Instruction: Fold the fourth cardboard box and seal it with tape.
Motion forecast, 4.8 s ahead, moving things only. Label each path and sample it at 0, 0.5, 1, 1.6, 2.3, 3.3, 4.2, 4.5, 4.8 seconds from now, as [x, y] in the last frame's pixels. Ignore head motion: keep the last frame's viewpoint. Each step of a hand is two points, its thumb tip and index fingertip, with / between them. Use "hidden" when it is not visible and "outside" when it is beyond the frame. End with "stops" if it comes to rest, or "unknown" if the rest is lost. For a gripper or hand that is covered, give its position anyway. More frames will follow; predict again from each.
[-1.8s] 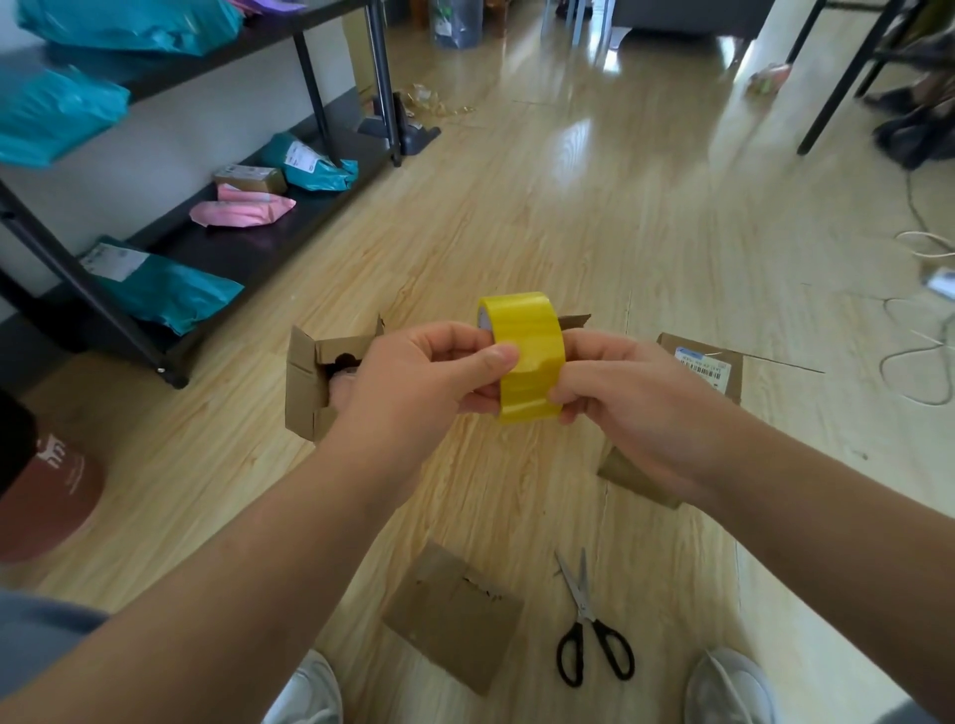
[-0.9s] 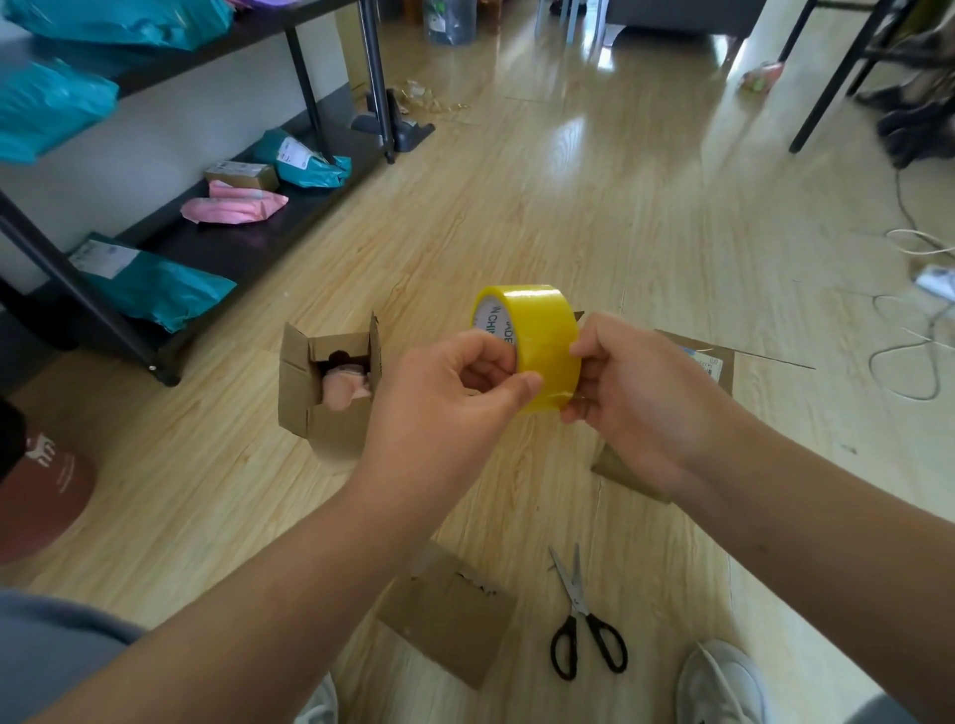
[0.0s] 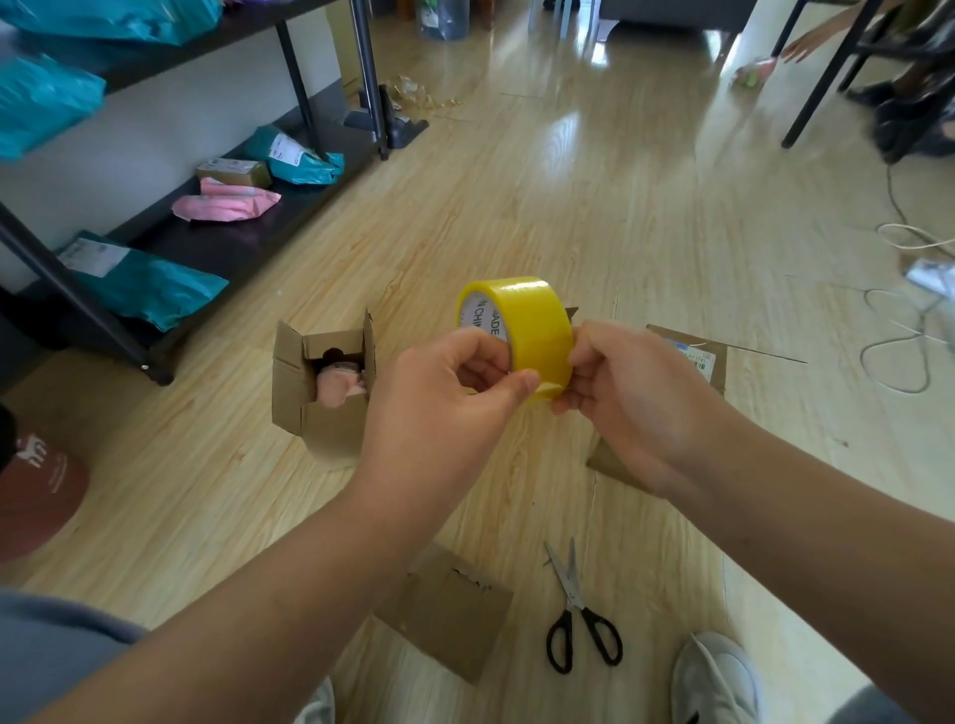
yellow tape roll: [518, 334] [509, 377] [510, 376] [506, 371] [528, 387] [532, 393] stops
left hand: [538, 375]/[523, 376] [490, 337]/[495, 367] [496, 334]/[497, 370] [462, 328]/[474, 345] [530, 386]/[531, 360] [529, 404]/[524, 345] [508, 406]/[513, 332] [506, 393]/[517, 336] [493, 400]/[520, 354]
right hand: [561, 359]/[542, 359] [523, 360]/[513, 377] [525, 376]/[522, 386] [520, 350]/[501, 365] [540, 348]/[534, 391] [546, 357]/[533, 393] [555, 349]/[543, 382] [557, 346]/[547, 384] [546, 355]/[538, 396]

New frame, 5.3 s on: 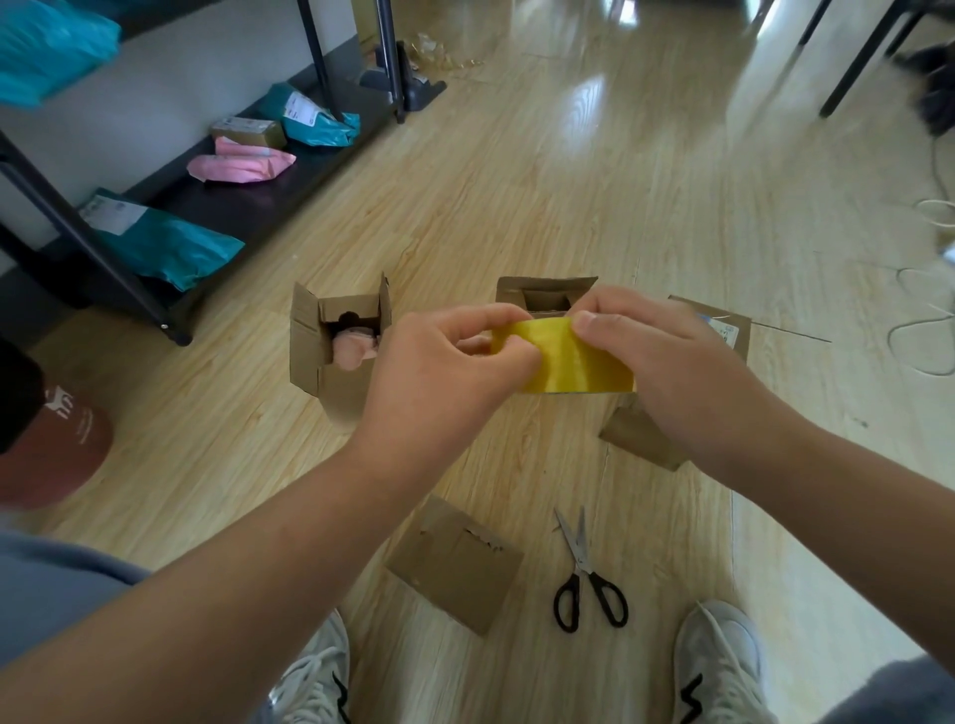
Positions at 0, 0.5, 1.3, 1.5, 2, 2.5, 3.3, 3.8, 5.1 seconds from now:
yellow tape roll: [563, 355] [557, 367] [592, 363] [558, 356] [548, 323] [547, 340] [530, 343] [523, 347] [534, 338]
left hand: [524, 348]/[545, 315] [542, 339]/[559, 339] [527, 347]/[555, 346] [518, 341]/[538, 339] [513, 337]/[527, 323] [535, 369]/[538, 353] [511, 324]/[514, 334] [493, 318]/[497, 334] [515, 316]/[521, 335]
right hand: [574, 316]/[566, 353] [567, 323]/[563, 358] [608, 299]/[590, 324] [574, 282]/[559, 300] [562, 310]/[580, 253] [574, 326]/[558, 344] [552, 335]/[549, 368] [538, 354]/[510, 338] [580, 374]/[559, 382]

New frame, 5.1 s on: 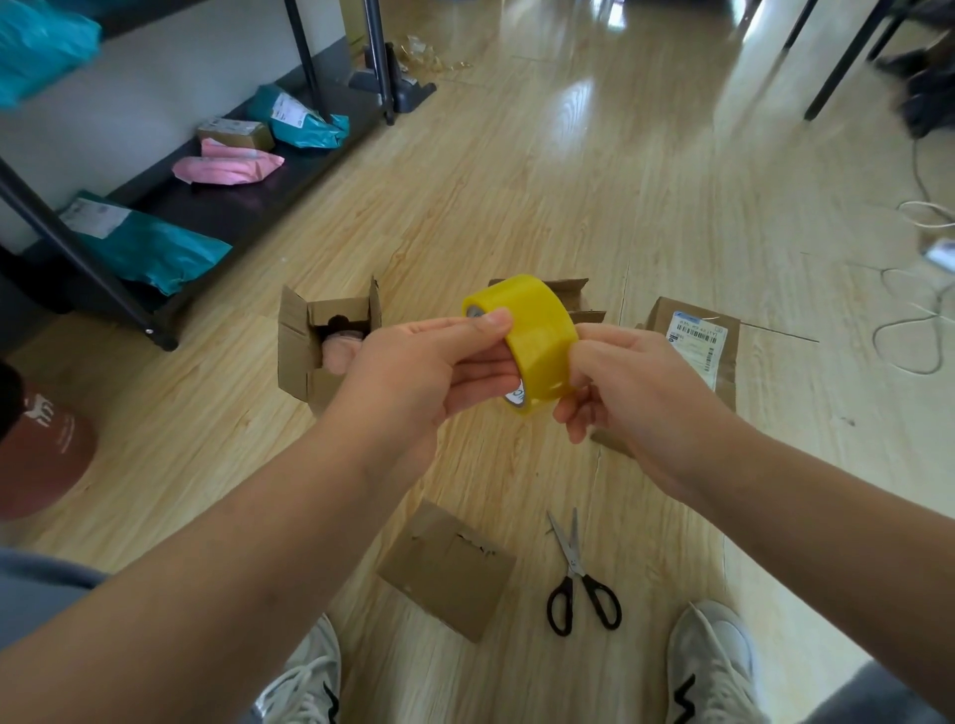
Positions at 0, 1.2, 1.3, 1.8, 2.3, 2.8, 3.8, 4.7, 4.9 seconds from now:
yellow tape roll: [524, 342] [533, 364] [541, 366] [525, 368] [525, 393] [527, 386] [515, 377] [526, 370] [521, 369]
left hand: [504, 320]/[511, 339] [474, 352]/[472, 372] [494, 351]/[473, 323] [494, 347]/[498, 305] [520, 369]/[519, 342] [510, 360]/[518, 331] [487, 326]/[503, 333] [519, 340]/[499, 347] [510, 332]/[508, 345]
right hand: [570, 378]/[549, 387] [553, 353]/[534, 369] [563, 347]/[543, 370] [551, 348]/[539, 376] [543, 370]/[529, 394] [551, 362]/[534, 390] [562, 376]/[521, 374] [562, 365]/[558, 379] [562, 371]/[541, 386]

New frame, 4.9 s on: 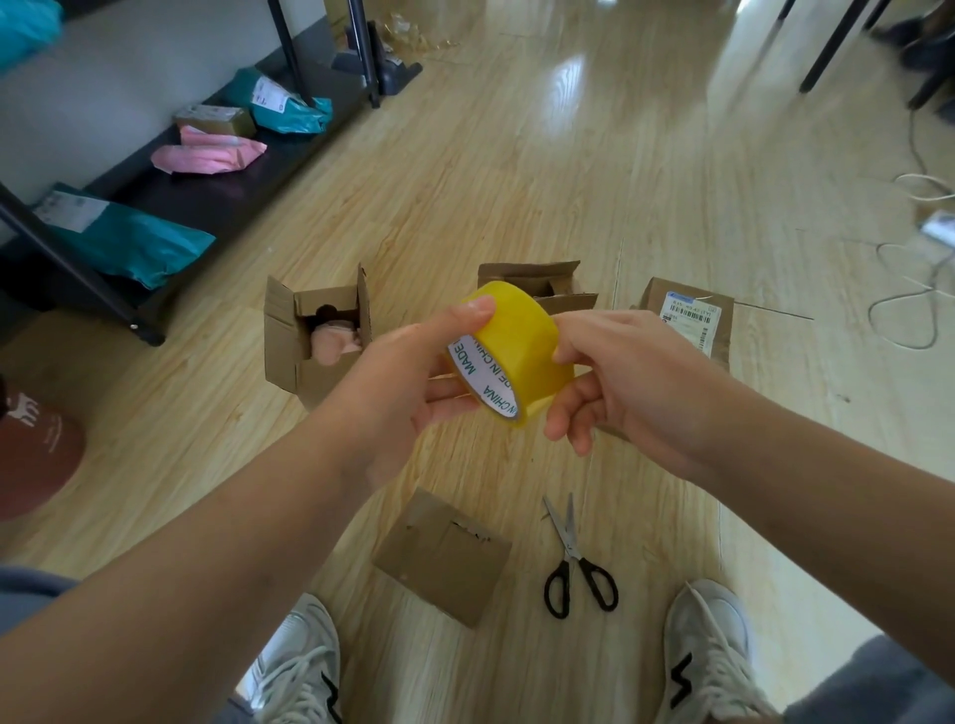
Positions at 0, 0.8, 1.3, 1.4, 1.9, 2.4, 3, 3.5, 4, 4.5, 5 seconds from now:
yellow tape roll: [507, 352] [512, 351] [507, 353] [512, 356] [511, 354] [494, 339] [507, 347] [510, 358] [508, 359] [522, 366] [504, 367]
left hand: [493, 314]/[494, 329] [527, 328]/[513, 336] [513, 311]/[510, 334] [513, 310]/[505, 338] [512, 305]/[504, 332] [481, 289]/[491, 331] [500, 346]/[495, 347] [495, 336]/[503, 337] [484, 325]/[492, 334] [504, 337]/[506, 345] [472, 314]/[482, 335]
right hand: [549, 354]/[528, 370] [544, 337]/[530, 358] [551, 374]/[514, 379] [537, 347]/[513, 365] [545, 354]/[519, 375] [532, 383]/[509, 376] [519, 386]/[504, 379] [514, 352]/[503, 378] [510, 377]/[495, 362] [531, 325]/[526, 370] [502, 378]/[497, 370]

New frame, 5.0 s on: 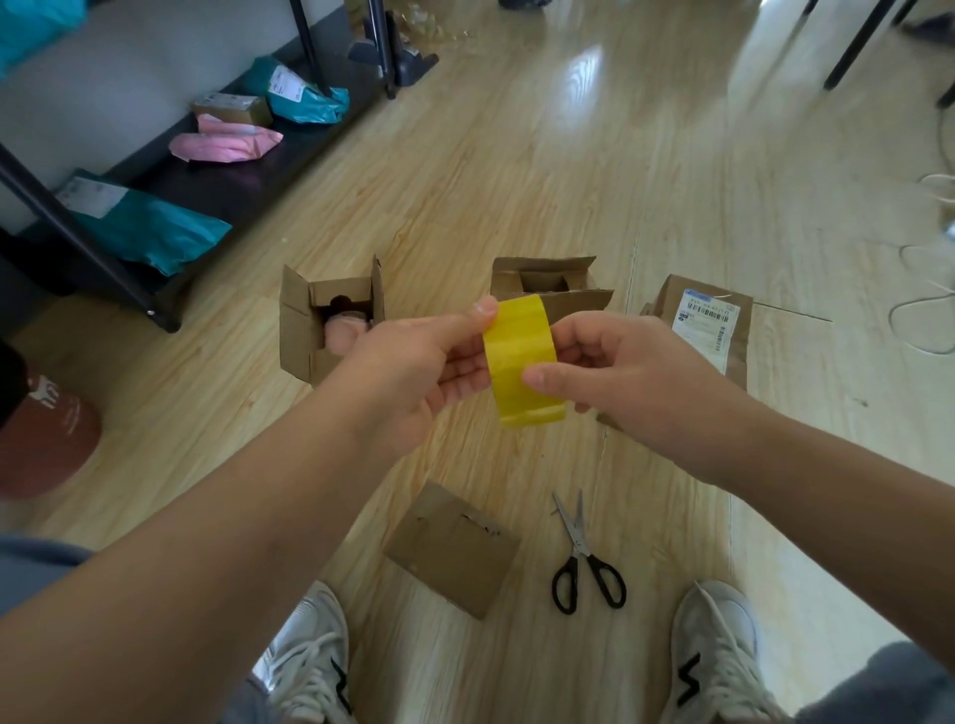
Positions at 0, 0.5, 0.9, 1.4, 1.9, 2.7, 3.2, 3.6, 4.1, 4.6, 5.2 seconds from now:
yellow tape roll: [524, 360] [532, 349] [539, 354] [531, 346] [535, 358] [542, 384] [546, 386] [538, 401] [552, 397] [560, 406] [560, 409]
left hand: [493, 306]/[501, 328] [518, 330]/[526, 323] [523, 322]/[524, 328] [507, 318]/[478, 319] [521, 335]/[511, 301] [528, 364]/[520, 327] [524, 362]/[520, 330] [483, 356]/[510, 341] [520, 371]/[523, 344] [509, 381]/[521, 351] [512, 378]/[521, 354]
right hand: [523, 371]/[517, 362] [535, 360]/[520, 347] [546, 329]/[536, 359] [557, 361]/[526, 350] [550, 362]/[521, 361] [551, 380]/[520, 380] [552, 380]/[518, 374] [537, 392]/[506, 387] [549, 391]/[520, 387] [548, 398]/[521, 396] [555, 394]/[528, 397]

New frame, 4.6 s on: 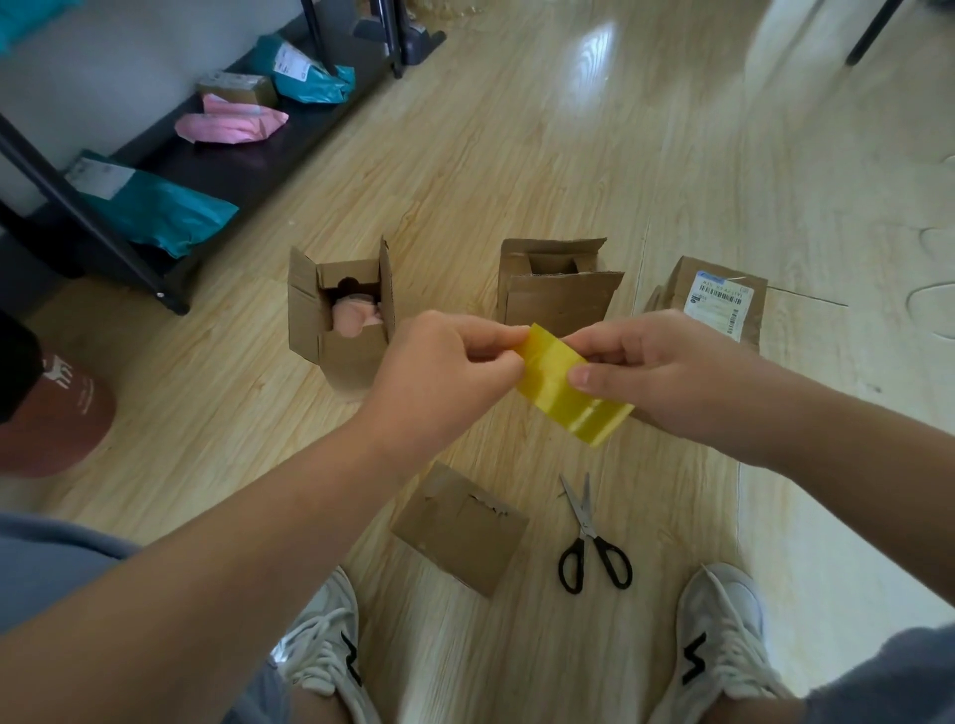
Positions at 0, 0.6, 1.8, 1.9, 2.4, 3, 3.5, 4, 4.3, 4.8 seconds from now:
yellow tape roll: [571, 384] [572, 387] [525, 355] [514, 355] [546, 350] [551, 358] [557, 404] [562, 419] [555, 410] [532, 364]
left hand: [520, 359]/[532, 329] [523, 356]/[532, 331] [508, 360]/[515, 365] [505, 353]/[507, 362] [523, 338]/[517, 294] [498, 345]/[492, 357] [517, 406]/[509, 416] [524, 403]/[510, 403] [515, 404]/[513, 378] [499, 334]/[515, 371]
right hand: [560, 375]/[532, 373] [567, 371]/[539, 374] [586, 314]/[598, 299] [557, 355]/[563, 345] [560, 373]/[554, 372] [550, 380]/[554, 388] [548, 409]/[554, 419] [553, 405]/[562, 424] [549, 412]/[554, 423] [559, 400]/[542, 391]

